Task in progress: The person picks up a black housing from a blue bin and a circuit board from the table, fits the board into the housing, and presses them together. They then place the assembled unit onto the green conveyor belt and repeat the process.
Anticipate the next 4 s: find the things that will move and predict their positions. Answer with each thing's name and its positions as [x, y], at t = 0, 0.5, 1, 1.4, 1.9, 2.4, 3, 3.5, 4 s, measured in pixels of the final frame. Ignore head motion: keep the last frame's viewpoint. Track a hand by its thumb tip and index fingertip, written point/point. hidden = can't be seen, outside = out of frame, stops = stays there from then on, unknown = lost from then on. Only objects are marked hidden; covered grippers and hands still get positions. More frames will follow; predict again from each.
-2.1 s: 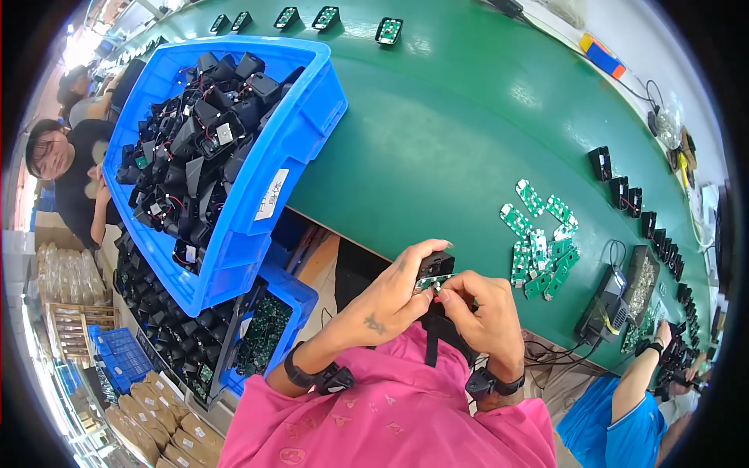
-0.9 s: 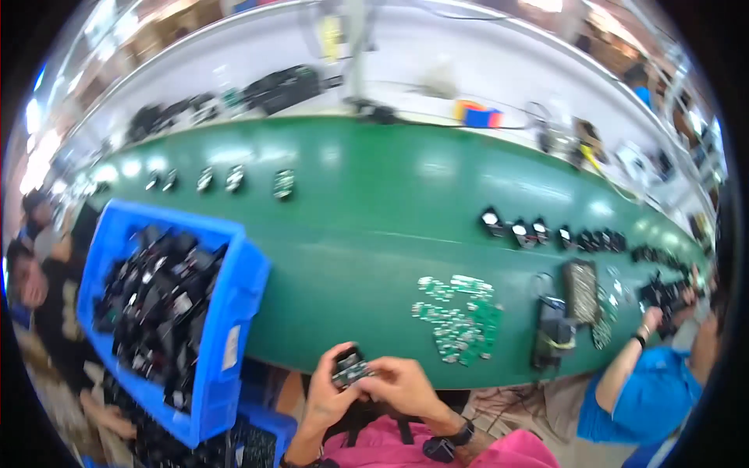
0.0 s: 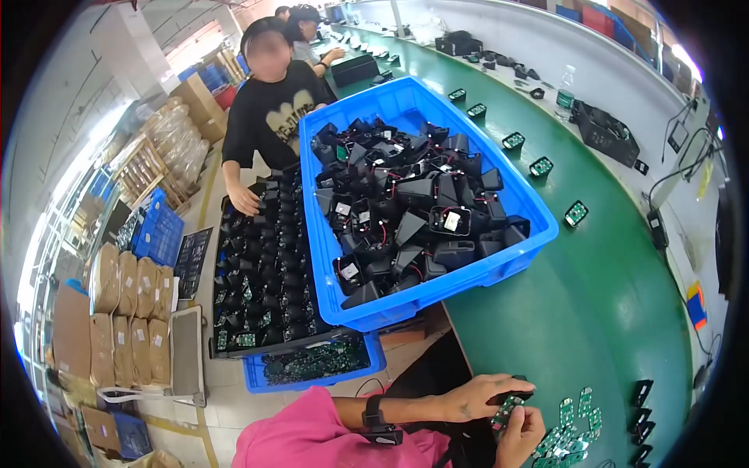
black plastic housing: [513, 395] [511, 390] [510, 394] [508, 391] [503, 390] [502, 390] [499, 393] [509, 359] [541, 318]
green circuit board: [507, 411] [502, 396] [501, 402] [503, 397] [501, 395] [500, 391] [499, 394] [507, 357] [540, 317]
left hand: [507, 411]/[533, 386] [503, 395]/[520, 375] [492, 396]/[518, 371] [491, 400]/[517, 376] [492, 393]/[505, 374] [491, 392]/[509, 373] [491, 392]/[505, 377] [505, 355]/[506, 358] [544, 312]/[552, 306]
right hand: [519, 408]/[515, 413] [497, 408]/[495, 411] [500, 411]/[497, 418] [503, 406]/[502, 414] [501, 404]/[500, 415] [497, 402]/[517, 384] [506, 399]/[522, 378] [517, 398]/[524, 382] [491, 396]/[498, 389]

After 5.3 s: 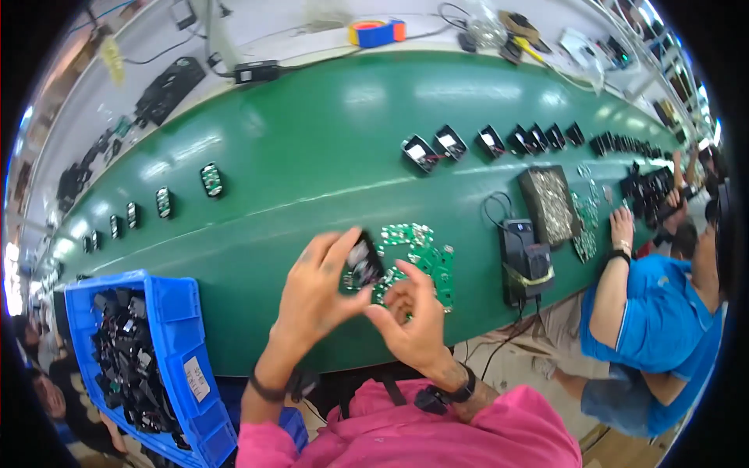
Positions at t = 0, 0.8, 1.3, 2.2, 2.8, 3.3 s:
black plastic housing: [364, 260] [289, 363] [266, 384] [283, 368] [302, 372] [300, 372]
green circuit board: hidden [358, 279] [342, 364] [315, 367] [326, 370] [328, 365]
left hand: [361, 284]/[348, 225] [323, 370]/[293, 333] [300, 381]/[288, 353] [324, 380]/[290, 337] [334, 374]/[309, 344] [334, 373]/[309, 344]
right hand: [371, 311]/[385, 283] [351, 314]/[359, 286] [361, 365]/[344, 361] [346, 367]/[326, 367] [337, 369]/[330, 365] [336, 372]/[332, 367]

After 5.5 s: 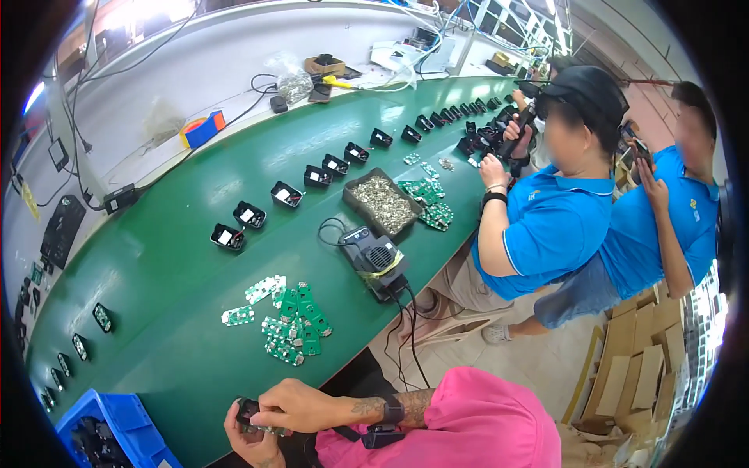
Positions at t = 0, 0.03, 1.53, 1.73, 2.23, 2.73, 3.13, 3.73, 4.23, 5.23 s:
black plastic housing: [248, 413] [248, 412] [256, 402] [254, 403] [254, 399] [257, 395] [189, 351] [131, 283] [126, 295] [126, 295]
green circuit board: hidden hidden [251, 405] [250, 406] [251, 402] [253, 398] [186, 354] [148, 319] [125, 294] [125, 294]
black plastic housing: [227, 238] [227, 238] [227, 238] [227, 238] [227, 238] [227, 238] [227, 238] [227, 238] [183, 278] [246, 423]
green circuit board: [238, 316] [238, 316] [238, 316] [238, 316] [238, 316] [238, 316] [238, 316] [238, 316] [238, 316] [258, 382]
left hand: [273, 420]/[236, 403] [269, 417]/[233, 402] [267, 410]/[247, 390] [265, 407]/[250, 387] [267, 404]/[252, 384] [270, 400]/[255, 382] [191, 352]/[183, 332] [167, 269]/[147, 255] [209, 276]/[184, 268] [265, 405]/[256, 410]
right hand: [258, 420]/[275, 419] [257, 421]/[277, 419] [272, 400]/[256, 381] [271, 398]/[249, 376] [272, 393]/[250, 375] [270, 386]/[252, 369] [267, 396]/[256, 376] [270, 405]/[269, 403] [257, 363]/[252, 335] [274, 383]/[269, 373]

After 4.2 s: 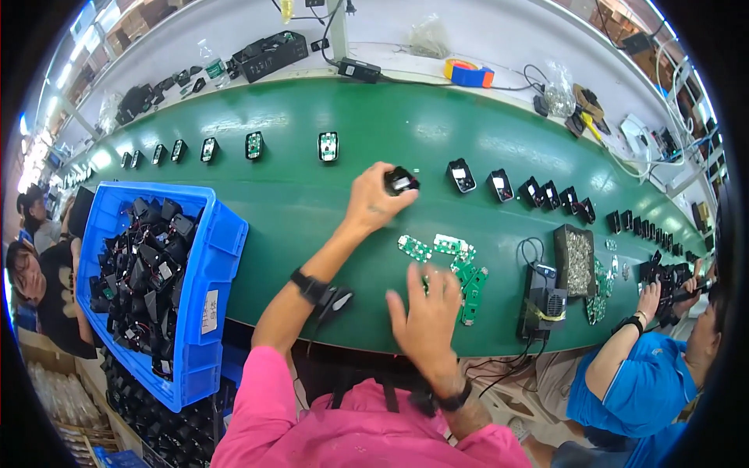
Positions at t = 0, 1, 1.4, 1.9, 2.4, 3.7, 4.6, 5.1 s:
black plastic housing: [400, 181] [339, 333] [348, 326] [353, 318] [364, 323] [364, 324] [375, 320] [376, 329]
green circuit board: [414, 247] [382, 312] [373, 320] [355, 324] [365, 330] [373, 334] [365, 326] [370, 334]
left hand: [413, 196]/[394, 171] [370, 334]/[354, 328] [374, 337]/[352, 314] [365, 337]/[366, 300] [373, 339]/[372, 304] [374, 346]/[370, 301] [359, 329]/[352, 292] [367, 339]/[356, 298]
right hand: [394, 296]/[414, 273] [396, 324]/[398, 312] [393, 329]/[390, 318] [389, 337]/[370, 327] [385, 330]/[380, 327] [393, 342]/[395, 342] [381, 321]/[387, 323] [376, 330]/[379, 335]

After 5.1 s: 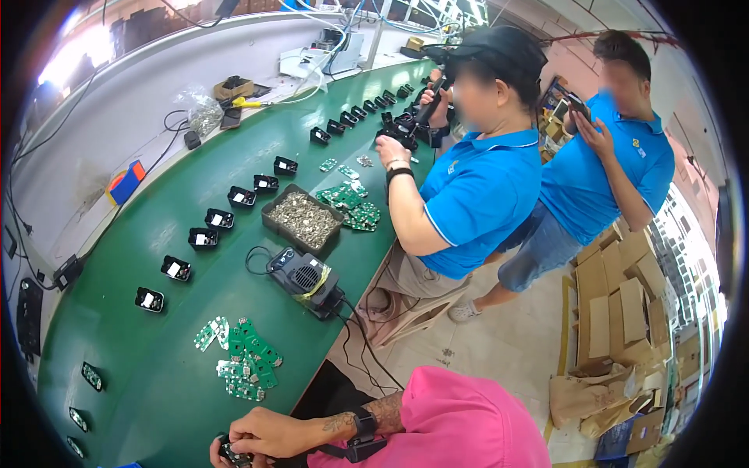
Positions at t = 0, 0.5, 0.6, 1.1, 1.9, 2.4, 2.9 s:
black plastic housing: [231, 450] [220, 443] [213, 455] [248, 448] [237, 446] [239, 451] [240, 453]
green circuit board: [238, 454] [232, 452] [222, 458] [254, 454] [246, 454] stops
left hand: [254, 451]/[217, 437] [237, 444]/[206, 435] [232, 455]/[198, 447] [264, 453]/[231, 440] [250, 458]/[217, 446] stops
right hand: [237, 447]/[247, 445] [227, 445]/[243, 439] [229, 453]/[243, 446] [262, 455]/[263, 453] [249, 449]/[259, 449] [249, 446]/[252, 439] [245, 447]/[218, 435]

